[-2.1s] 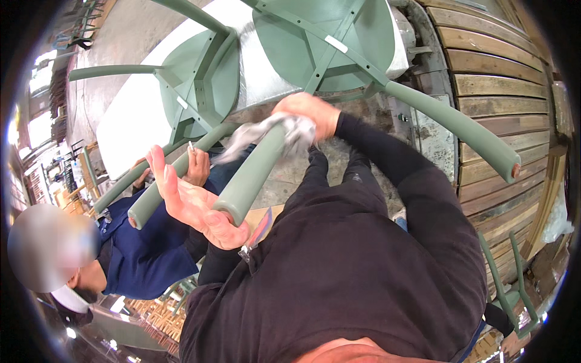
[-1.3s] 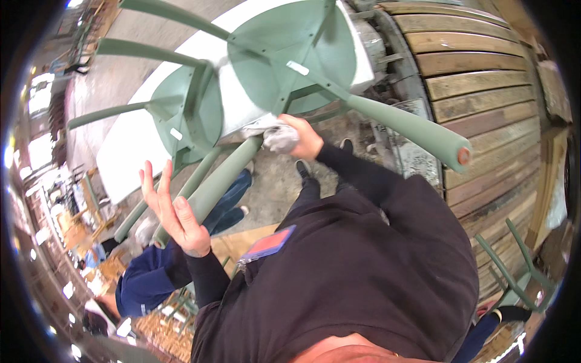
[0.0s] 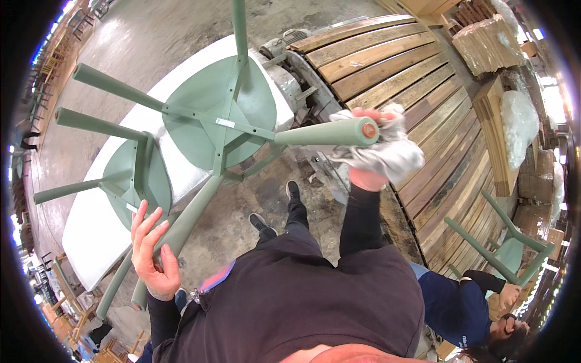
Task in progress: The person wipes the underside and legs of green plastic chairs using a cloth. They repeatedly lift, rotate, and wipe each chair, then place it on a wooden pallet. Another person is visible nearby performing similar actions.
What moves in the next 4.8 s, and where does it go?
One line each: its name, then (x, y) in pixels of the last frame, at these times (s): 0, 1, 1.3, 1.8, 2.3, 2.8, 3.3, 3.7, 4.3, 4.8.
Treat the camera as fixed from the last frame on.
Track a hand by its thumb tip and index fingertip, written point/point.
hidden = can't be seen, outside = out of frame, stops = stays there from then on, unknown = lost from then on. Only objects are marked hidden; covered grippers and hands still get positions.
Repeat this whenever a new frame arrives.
grey-white wiping cloth: (386, 150) (346, 137) (301, 142) (272, 161) (194, 62) (123, 90) (100, 97) (156, 87) (249, 37) (252, 17)
left hand: (160, 252)/(166, 226) (158, 246)/(162, 221) (157, 247)/(161, 224) (166, 247)/(169, 228) (179, 231)/(167, 215) (184, 254)/(174, 234) (190, 264)/(181, 240) (183, 253)/(173, 234) (179, 257)/(172, 240) (180, 252)/(174, 238)
right hand: (395, 121)/(369, 105) (329, 138)/(339, 111) (317, 127)/(306, 116) (273, 150)/(275, 144) (172, 75)/(195, 43) (119, 111)/(123, 90) (100, 107)/(99, 84) (154, 92)/(158, 79) (236, 32)/(254, 19) (241, 16)/(257, 2)

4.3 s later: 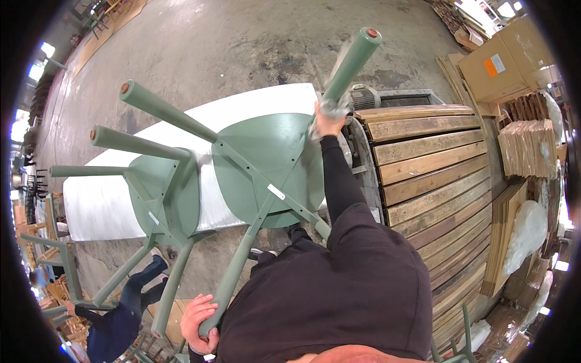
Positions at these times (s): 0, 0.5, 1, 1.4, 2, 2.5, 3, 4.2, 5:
grey-white wiping cloth: (332, 107) (348, 93) (377, 43) (345, 96) (247, 151) (279, 178) (256, 180) (291, 172) (260, 214)
left hand: (216, 326)/(212, 311) (219, 324)/(213, 308) (218, 325)/(213, 310) (222, 330)/(216, 316) (224, 331)/(218, 317) (226, 332)/(219, 317) (224, 332)/(218, 317) (223, 332)/(221, 320) (219, 332)/(215, 320)
right hand: (322, 95)/(344, 87) (336, 84)/(359, 77) (371, 15)/(368, 9) (350, 87)/(337, 77) (244, 150)/(250, 138) (287, 174)/(273, 152) (264, 196)/(250, 178) (302, 165)/(295, 157) (268, 230)/(260, 224)

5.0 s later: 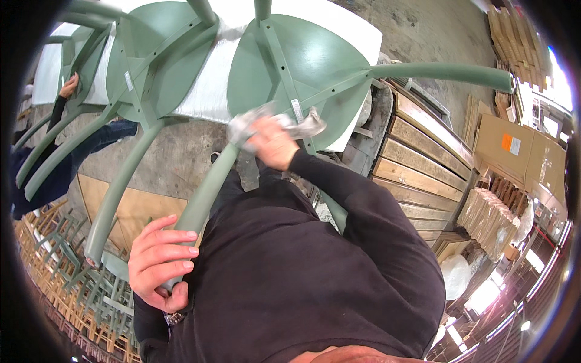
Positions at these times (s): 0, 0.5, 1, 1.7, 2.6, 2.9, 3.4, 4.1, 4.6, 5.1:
grey-white wiping cloth: (259, 123) (272, 92) (261, 97) (255, 59) (266, 58) (237, 114) (304, 61) (336, 52) (340, 52) (353, 57)
left hand: (189, 282)/(187, 264) (194, 282)/(201, 279) (193, 292)/(199, 275) (191, 297)/(198, 282) (186, 298)/(196, 279) (183, 295)/(193, 272) (176, 266)/(194, 262) (179, 270)/(175, 242) (178, 270)/(173, 243) (175, 267)/(170, 238)
right hand: (258, 145)/(253, 135) (279, 115)/(273, 106) (257, 110)/(258, 106) (253, 55)/(250, 48) (258, 57)/(257, 49) (241, 117)/(246, 101) (305, 77)/(300, 61) (338, 54)/(340, 49) (350, 50)/(355, 46) (347, 50)/(349, 49)

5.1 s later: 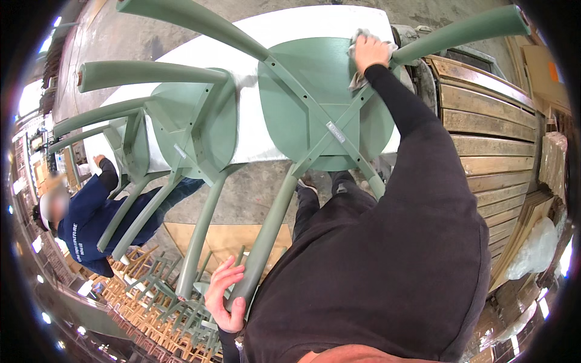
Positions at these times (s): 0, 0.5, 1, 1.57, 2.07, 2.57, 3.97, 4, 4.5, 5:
grey-white wiping cloth: (363, 53) (349, 65) (363, 59) (344, 80) (297, 84) (333, 81) (295, 79) (304, 84) (336, 91) (381, 86)
left hand: (245, 296)/(242, 275) (243, 298)/(239, 276) (239, 298)/(236, 274) (234, 301)/(234, 275) (234, 303)/(231, 275) (235, 301)/(233, 274) (234, 308)/(230, 280) (235, 308)/(231, 280) (231, 306)/(230, 276) (227, 306)/(227, 277)
right hand: (354, 49)/(356, 46) (354, 60)/(355, 58) (359, 66)/(362, 61) (321, 88)/(327, 85) (292, 89)/(295, 84) (320, 77)/(313, 56) (301, 80)/(292, 72) (316, 84)/(308, 77) (342, 82)/(346, 77) (374, 93)/(381, 81)

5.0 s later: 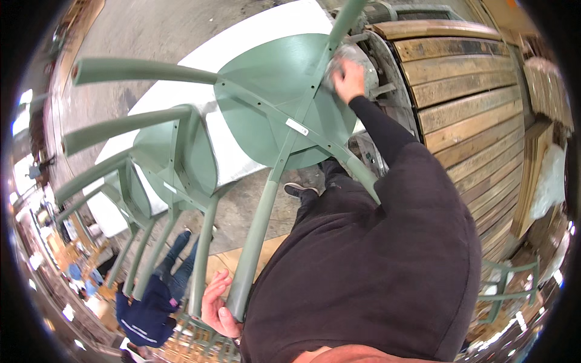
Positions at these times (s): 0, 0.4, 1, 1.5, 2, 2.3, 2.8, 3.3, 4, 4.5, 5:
grey-white wiping cloth: (343, 65) (347, 56) (332, 86) (390, 140) (373, 148) (331, 112) (347, 128) (343, 120) (332, 58) (309, 96) (287, 141)
left hand: (223, 311)/(222, 284) (222, 306)/(222, 281) (221, 309)/(221, 285) (220, 306)/(218, 282) (221, 307)/(218, 281) (220, 308)/(219, 283) (223, 311)/(220, 284) (227, 309)/(225, 284) (233, 311)/(226, 288) (239, 310)/(227, 288) (240, 311)/(227, 291)
right hand: (338, 74)/(342, 61) (340, 57)/(349, 44) (325, 95)/(327, 83) (378, 134)/(371, 126) (371, 143)/(361, 136) (337, 125)/(329, 103) (348, 135)/(341, 122) (343, 129)/(337, 110) (331, 64)/(318, 44) (312, 85)/(302, 73) (282, 129)/(268, 120)

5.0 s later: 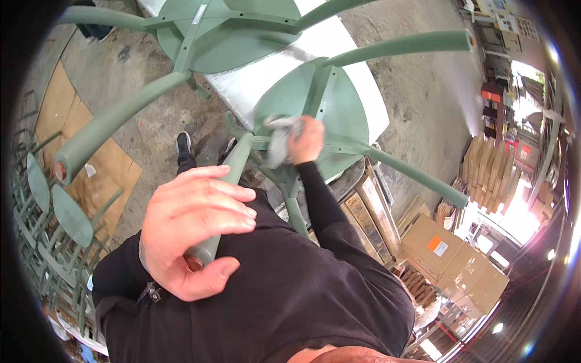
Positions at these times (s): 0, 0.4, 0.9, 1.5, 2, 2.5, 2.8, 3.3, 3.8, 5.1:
grey-white wiping cloth: (281, 138) (300, 83) (306, 83) (296, 104) (311, 61) (304, 71) (270, 113) (299, 81) (262, 102) (287, 168)
left hand: (230, 263)/(242, 224) (239, 269)/(252, 232) (240, 276)/(256, 241) (240, 272)/(259, 236) (234, 277)/(253, 243) (233, 282)/(251, 249) (236, 274)/(253, 238) (225, 279)/(242, 238) (216, 256)/(239, 239) (227, 240)/(230, 230)
right hand: (290, 129)/(299, 116) (297, 98)/(301, 84) (306, 76)/(306, 68) (301, 94)/(303, 77) (307, 67)/(311, 60) (305, 66)/(312, 62) (274, 120)/(281, 106) (300, 83)/(298, 77) (276, 106)/(282, 96) (295, 154)/(287, 161)

